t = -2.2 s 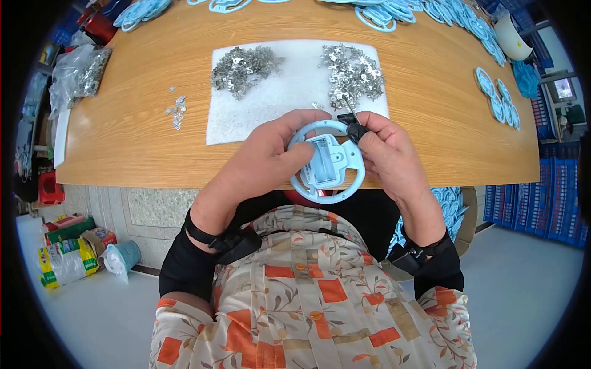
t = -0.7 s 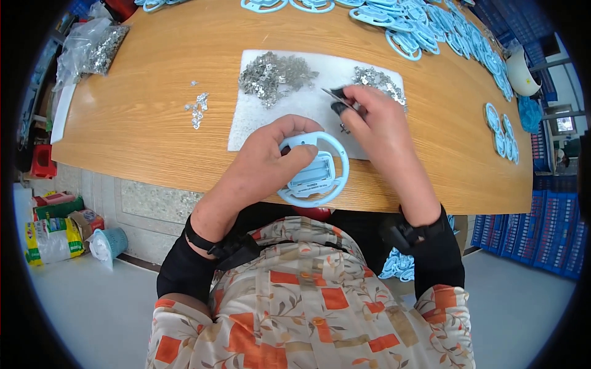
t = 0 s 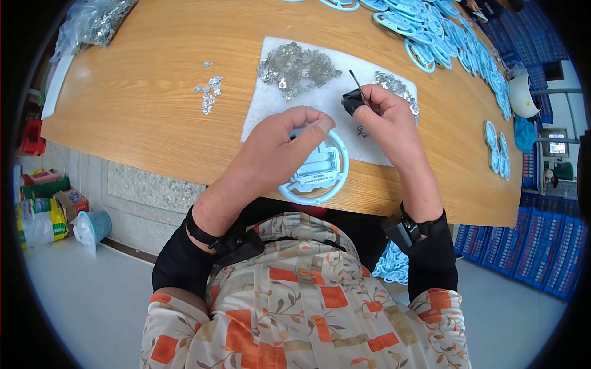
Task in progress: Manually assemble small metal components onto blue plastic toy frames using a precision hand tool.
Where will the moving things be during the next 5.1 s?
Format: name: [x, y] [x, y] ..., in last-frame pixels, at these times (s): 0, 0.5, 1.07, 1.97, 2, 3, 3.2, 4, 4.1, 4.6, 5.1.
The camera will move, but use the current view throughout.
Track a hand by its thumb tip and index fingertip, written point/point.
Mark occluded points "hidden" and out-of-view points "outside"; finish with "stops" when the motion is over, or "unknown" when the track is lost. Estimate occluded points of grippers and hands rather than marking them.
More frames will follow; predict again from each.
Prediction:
light blue toy steering wheel frame: [312, 167] [302, 200] [304, 202] [305, 195] [306, 194] [324, 158] [323, 144] [327, 143] [327, 143] [327, 143] [333, 154]
small black-handled screwdriver: [360, 90] [352, 115] [388, 60] [355, 90] [356, 92] [383, 115] [376, 127] [361, 124] [361, 125] [359, 132] [385, 138]
small metal contact plate: hidden hidden hidden hidden hidden [363, 131] [355, 129] [346, 125] [346, 127] hidden hidden
left hand: [323, 129]/[330, 129] [314, 187]/[323, 183] [322, 179]/[329, 178] [322, 164]/[330, 168] [322, 163]/[330, 167] [324, 119]/[335, 118] [313, 106]/[328, 100] [320, 122]/[317, 100] [321, 122]/[317, 102] [322, 123]/[319, 104] [329, 137]/[334, 111]
right hand: [354, 111]/[349, 104] [355, 128]/[351, 115] [359, 91]/[357, 81] [357, 101]/[354, 94] [356, 106]/[353, 99] [371, 142]/[368, 134] [367, 144]/[367, 136] [354, 138]/[359, 129] [355, 140]/[360, 131] [356, 146]/[361, 129] [368, 142]/[359, 138]

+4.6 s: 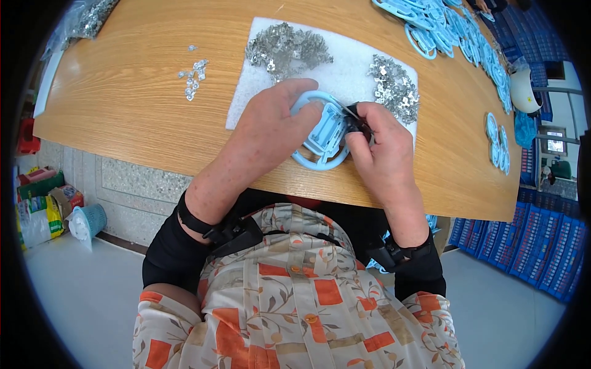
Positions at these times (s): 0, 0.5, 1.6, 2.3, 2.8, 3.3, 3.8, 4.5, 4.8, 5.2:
light blue toy steering wheel frame: [320, 130] [326, 141] [289, 180] [247, 185] [246, 186] [242, 176] [274, 162] [311, 143] stops
small black-handled screwdriver: [356, 118] [384, 125] [345, 111] [206, 54] [224, 54] [245, 44] [317, 75] [353, 121] [345, 119] [366, 139]
small metal contact plate: hidden hidden hidden hidden [226, 65] [227, 66] [280, 88] [329, 123] [324, 124] hidden
left hand: [315, 108]/[312, 88] [322, 123]/[328, 94] [276, 148]/[300, 135] [238, 168]/[251, 138] [239, 171]/[253, 141] [224, 123]/[249, 114] [276, 93]/[285, 100] [304, 107]/[314, 104] stops
right hand: [352, 133]/[358, 115] [365, 129]/[355, 124] [326, 136]/[321, 119] [220, 58]/[215, 50] [237, 63]/[238, 57] [246, 68]/[241, 61] [298, 100]/[292, 92] [347, 139]/[349, 125] [343, 133]/[341, 120] [359, 147]/[358, 117]

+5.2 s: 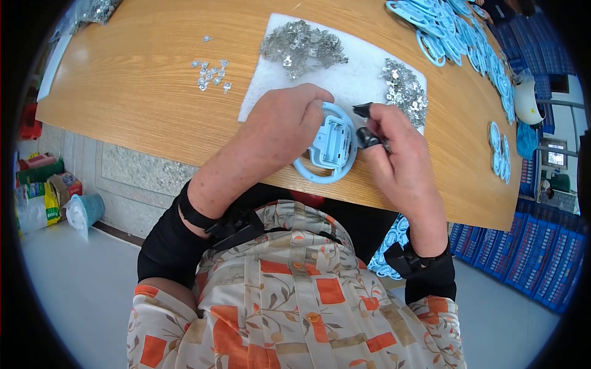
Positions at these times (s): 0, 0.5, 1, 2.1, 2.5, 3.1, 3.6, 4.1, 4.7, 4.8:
light blue toy steering wheel frame: [324, 142] [322, 142] [323, 142] [315, 133] [335, 148] [307, 121] [293, 122] [313, 130] [429, 244] hidden
small black-handled screwdriver: [377, 139] [363, 138] [352, 138] [386, 134] [399, 144] [387, 135] [402, 129] [426, 141] [456, 272] [451, 266]
left hand: [318, 102]/[323, 100] [315, 100]/[322, 99] [315, 101]/[322, 100] [312, 101]/[324, 101] [336, 125]/[354, 121] [351, 128]/[368, 126] [344, 135]/[381, 148] [368, 159]/[394, 184] [350, 21]/[333, 38] outside
right hand: [369, 147]/[369, 118] [369, 155]/[363, 132] [362, 154]/[353, 135] [391, 153]/[393, 127] [388, 152]/[381, 130] [362, 146]/[369, 122] [379, 146]/[373, 128] [399, 152]/[393, 143] [449, 265]/[447, 262] [439, 259]/[436, 258]

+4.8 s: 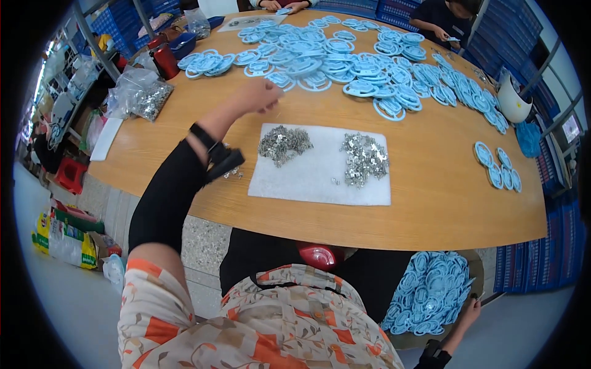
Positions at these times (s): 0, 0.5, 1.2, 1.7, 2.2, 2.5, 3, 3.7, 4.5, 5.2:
light blue toy steering wheel frame: [280, 81] [301, 98] [362, 164] [322, 199] [307, 212] [307, 212] [317, 211] [313, 194] [331, 187] [325, 193]
small black-handled screwdriver: [488, 300] [481, 270] [408, 180] [359, 200] [354, 181] [347, 180] [349, 186] [370, 179] [370, 187] [360, 190]
small metal contact plate: [336, 182] [336, 182] [336, 182] [336, 182] [336, 182] [336, 178] [334, 183] [349, 183] [348, 196] [342, 182]
left hand: [283, 94]/[278, 99] [303, 104]/[294, 92] [350, 179]/[365, 146] [302, 184]/[315, 180] [305, 184]/[315, 189] [309, 186]/[318, 187] [331, 188]/[332, 188] [313, 166]/[323, 167] [319, 170]/[323, 153] [327, 188]/[323, 171]
right hand: [473, 298]/[471, 298] [474, 275]/[472, 270] [405, 181]/[402, 169] [352, 214]/[348, 208] [355, 193]/[354, 181] [346, 190]/[347, 182] [349, 196]/[348, 185] [355, 191]/[356, 189] [359, 199]/[354, 194] [353, 193]/[355, 182]

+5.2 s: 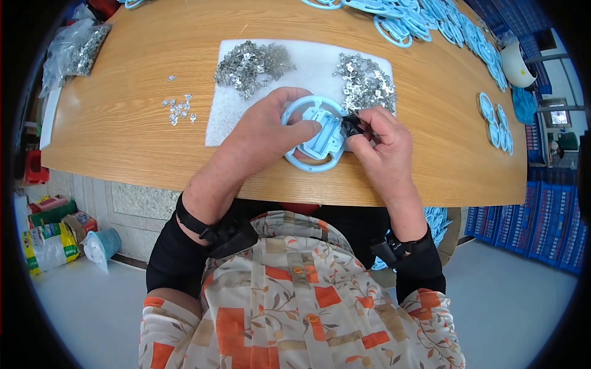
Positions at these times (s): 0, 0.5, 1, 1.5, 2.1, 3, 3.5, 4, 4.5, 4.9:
small black-handled screwdriver: [363, 132] [347, 122] [344, 127] [337, 128] [374, 131] [354, 144] [389, 111] [328, 134] [322, 132] [341, 131]
left hand: [318, 128]/[309, 102] [318, 132]/[303, 107] [317, 130]/[303, 108] [318, 129]/[305, 110] [317, 128]/[311, 106] [314, 120]/[338, 120] [298, 111]/[306, 96] [300, 135]/[293, 105] [303, 137]/[296, 109] [303, 131]/[295, 107]
right hand: [353, 136]/[356, 121] [350, 136]/[349, 118] [356, 151]/[349, 127] [362, 145]/[350, 128] [367, 142]/[363, 125] [358, 156]/[353, 134] [386, 132]/[383, 110] [341, 149]/[332, 132] [342, 146]/[333, 133] [340, 137]/[336, 130]

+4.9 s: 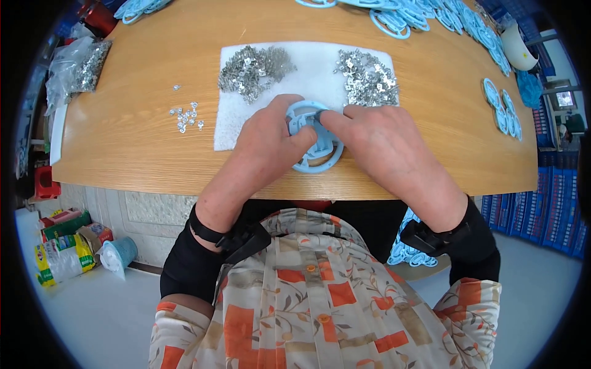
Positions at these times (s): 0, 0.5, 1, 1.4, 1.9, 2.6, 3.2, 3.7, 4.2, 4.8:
light blue toy steering wheel frame: [314, 137] [335, 149] [310, 141] [333, 145] [314, 174] [288, 173] [279, 166] [278, 167] [275, 145] [282, 153]
small black-handled screwdriver: [345, 127] [369, 125] [355, 155] [371, 172] [391, 132] [307, 64] [311, 73] [308, 80] [303, 87] [321, 93]
small metal contact plate: hidden hidden hidden hidden hidden hidden hidden [298, 88] [290, 95] [301, 102]
left hand: [309, 130]/[300, 107] [314, 132]/[320, 111] [322, 119]/[339, 121] [319, 133]/[327, 115] [325, 161]/[321, 144] [297, 146]/[301, 144] [287, 133]/[293, 136] [285, 128]/[294, 135] [280, 98]/[279, 100] [291, 110]/[289, 112]
right hand: [345, 133]/[341, 126] [360, 137]/[359, 114] [342, 162]/[347, 136] [335, 197]/[351, 151] [375, 151]/[375, 135] [314, 70]/[309, 58] [316, 83]/[312, 74] [313, 93]/[310, 81] [312, 103]/[313, 89] [323, 114]/[321, 98]

